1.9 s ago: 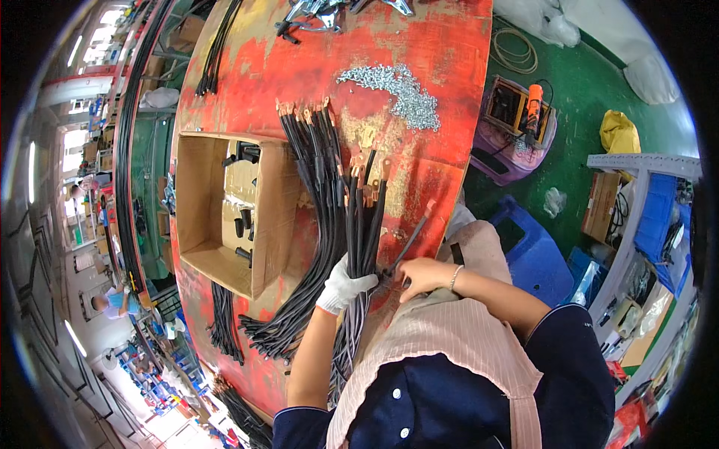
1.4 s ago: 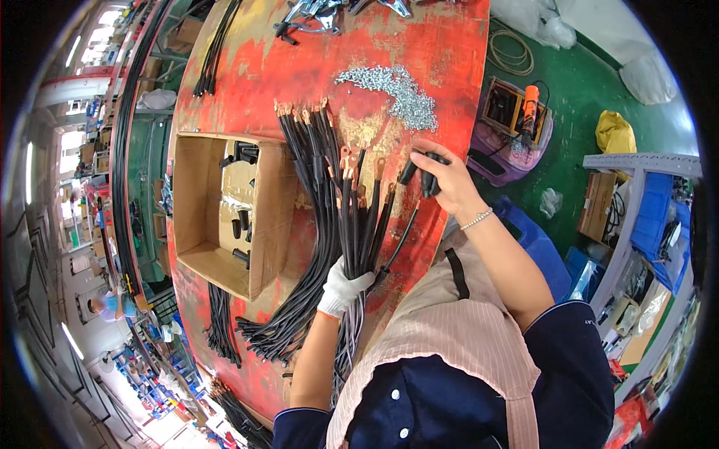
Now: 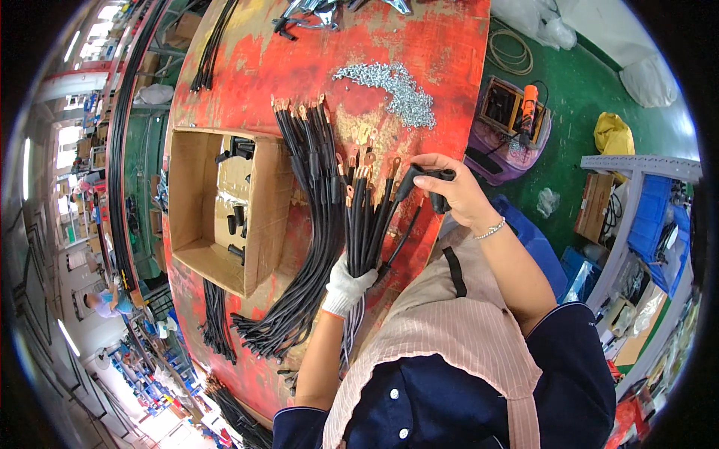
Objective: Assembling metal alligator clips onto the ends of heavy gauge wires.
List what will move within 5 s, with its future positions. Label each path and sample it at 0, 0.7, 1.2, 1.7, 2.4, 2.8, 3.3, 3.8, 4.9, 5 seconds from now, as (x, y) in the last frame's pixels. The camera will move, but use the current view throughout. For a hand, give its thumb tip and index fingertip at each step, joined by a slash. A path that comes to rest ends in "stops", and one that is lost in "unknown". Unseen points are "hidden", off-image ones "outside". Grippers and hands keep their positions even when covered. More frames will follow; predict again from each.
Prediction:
handful of black rubber sleeves: (427, 184) (398, 245) (416, 183) (409, 181) (403, 231) (417, 235) (426, 159) (413, 154) (390, 253) (390, 253)
right hand: (417, 183)/(412, 163) (388, 256)/(392, 240) (418, 164)/(412, 158) (403, 169)/(397, 155) (391, 248)/(389, 237) (402, 229)/(404, 227) (431, 142)/(424, 131) (411, 151)/(412, 132) (378, 261)/(379, 247) (376, 264)/(378, 249)

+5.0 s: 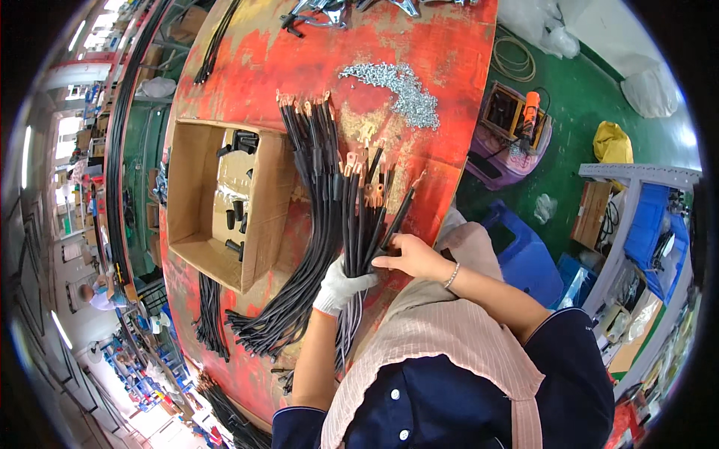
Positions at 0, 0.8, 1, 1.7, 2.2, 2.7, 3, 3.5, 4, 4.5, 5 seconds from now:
bundle of black cables with copper lugs: (357, 259) (358, 262) (359, 261) (359, 262) (359, 263) (357, 264) (359, 255) (373, 256) (365, 296) (379, 293) (383, 293)
handful of black rubber sleeves: (390, 251) (400, 143) (402, 143) (404, 158) (408, 165) (391, 216) hidden hidden hidden hidden hidden
handful of black rubber sleeves: hidden hidden hidden hidden hidden hidden hidden hidden hidden (248, 215) (233, 207)
left hand: (376, 278)/(373, 256) (373, 284)/(372, 264) (375, 283)/(373, 265) (375, 283)/(373, 262) (374, 284)/(373, 263) (373, 283)/(371, 261) (375, 273)/(369, 251) (381, 258)/(371, 244) (394, 249)/(384, 237) stops
right hand: (377, 262)/(378, 248) (403, 135)/(410, 117) (401, 136)/(407, 112) (406, 156)/(398, 140) (415, 164)/(403, 144) (392, 226)/(382, 208) (391, 228)/(384, 217) (408, 217)/(414, 218) (245, 199)/(248, 193) (251, 217)/(245, 215) (230, 211)/(232, 208)

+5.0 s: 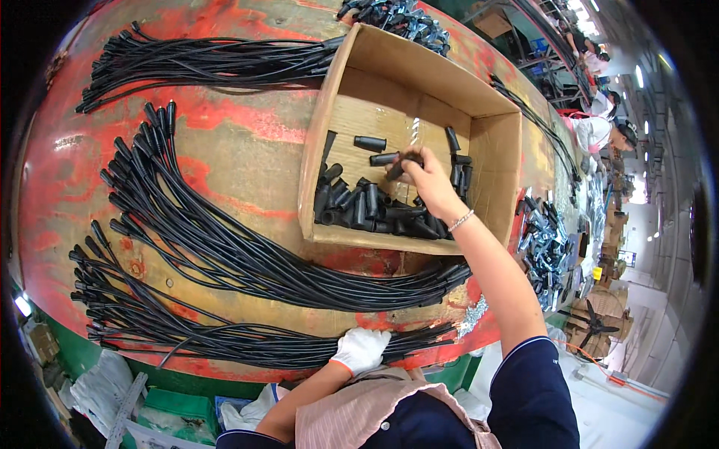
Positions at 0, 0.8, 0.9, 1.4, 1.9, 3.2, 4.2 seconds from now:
bundle of black cables with copper lugs: (309, 350) (304, 351) (302, 351) (304, 350) (298, 351) (378, 359) (377, 355)
handful of black rubber sleeves: (404, 165) (359, 178) (351, 179) (380, 163) (340, 165) (456, 362) (446, 372)
left hand: (379, 352)/(381, 340) (379, 351)/(382, 338) (379, 352)/(382, 338) (379, 350)/(383, 338) (379, 351)/(379, 342) (375, 379)/(381, 360) (375, 375)/(379, 355)
right hand: (399, 159)/(396, 155) (343, 187)/(358, 178) (337, 189)/(351, 181) (369, 150)/(369, 143) (338, 178)/(343, 155) (468, 357)/(468, 345) (442, 374)/(445, 364)

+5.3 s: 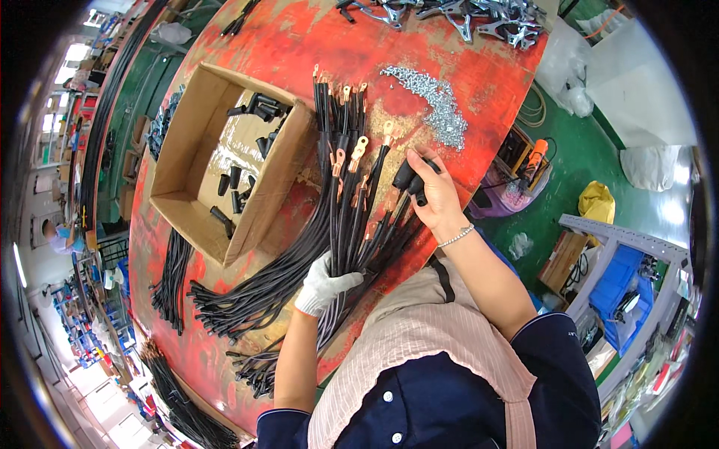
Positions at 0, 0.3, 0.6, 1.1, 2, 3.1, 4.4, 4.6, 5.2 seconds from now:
handful of black rubber sleeves: (413, 178) (416, 177) (421, 177) (436, 200) (434, 218) (434, 228) (402, 244) (379, 272) (424, 225)
right hand: (412, 155)/(417, 147) (408, 156)/(415, 145) (404, 168)/(414, 150) (424, 195)/(429, 187) (428, 204)/(425, 196) (423, 224)/(422, 211) (384, 256)/(387, 245) (372, 289)/(374, 276) (420, 200)/(418, 191)

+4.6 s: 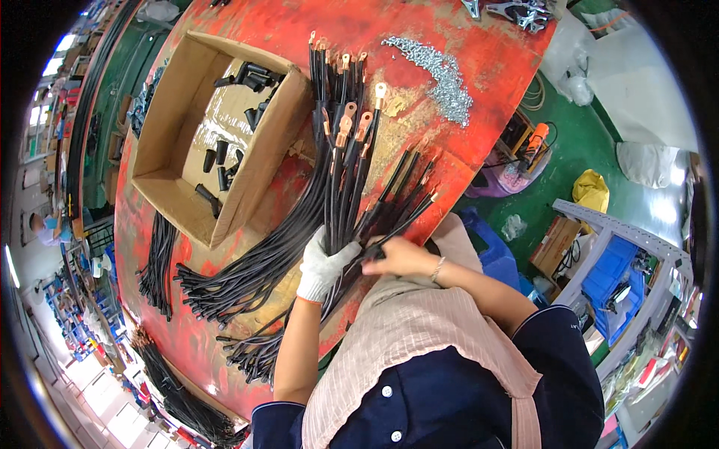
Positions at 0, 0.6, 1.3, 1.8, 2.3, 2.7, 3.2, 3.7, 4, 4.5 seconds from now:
handful of black rubber sleeves: (375, 253) (427, 203) (404, 226) (374, 253) (423, 207) (443, 186) (419, 157) (414, 153) (415, 151) (417, 166)
right hand: (369, 271)/(370, 257) (423, 177)/(420, 167) (390, 228)/(389, 207) (364, 263)/(365, 252) (411, 186)/(405, 195) (436, 163)/(430, 169) (413, 143)/(416, 131) (406, 139)/(411, 135) (406, 137)/(413, 133) (414, 162)/(413, 142)

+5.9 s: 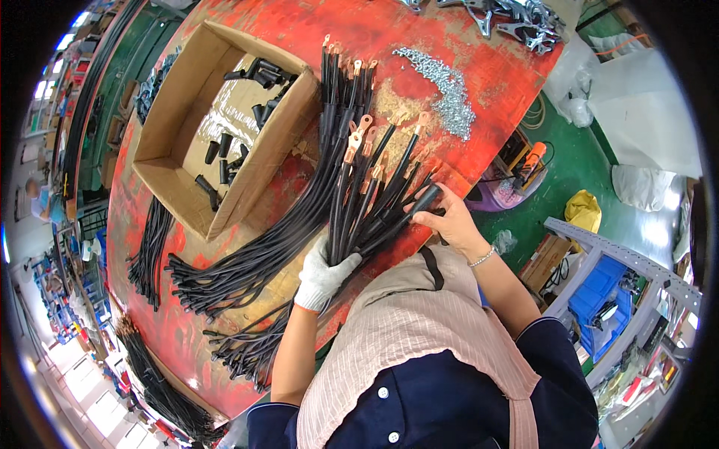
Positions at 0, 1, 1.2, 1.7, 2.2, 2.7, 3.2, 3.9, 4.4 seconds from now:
bundle of black cables with copper lugs: (339, 253) (333, 244) (330, 245) (324, 248) (328, 248) (330, 249) (334, 249) (349, 251) (330, 277)
handful of black rubber sleeves: (425, 201) (373, 235) (383, 227) (402, 197) (428, 157) (413, 175) (415, 208) hidden hidden
left hand: (357, 258)/(345, 238) (351, 253)/(342, 236) (348, 253)/(337, 235) (343, 254)/(332, 238) (349, 258)/(331, 231) (351, 259)/(330, 230) (355, 256)/(331, 230) (364, 239)/(347, 220) (380, 237)/(364, 215)
right hand: (415, 216)/(418, 194) (372, 230)/(370, 227) (377, 233)/(380, 221) (390, 212)/(394, 204) (431, 150)/(441, 126) (412, 170)/(412, 139) (407, 208)/(413, 197) (375, 266)/(374, 271) (247, 105)/(251, 98)

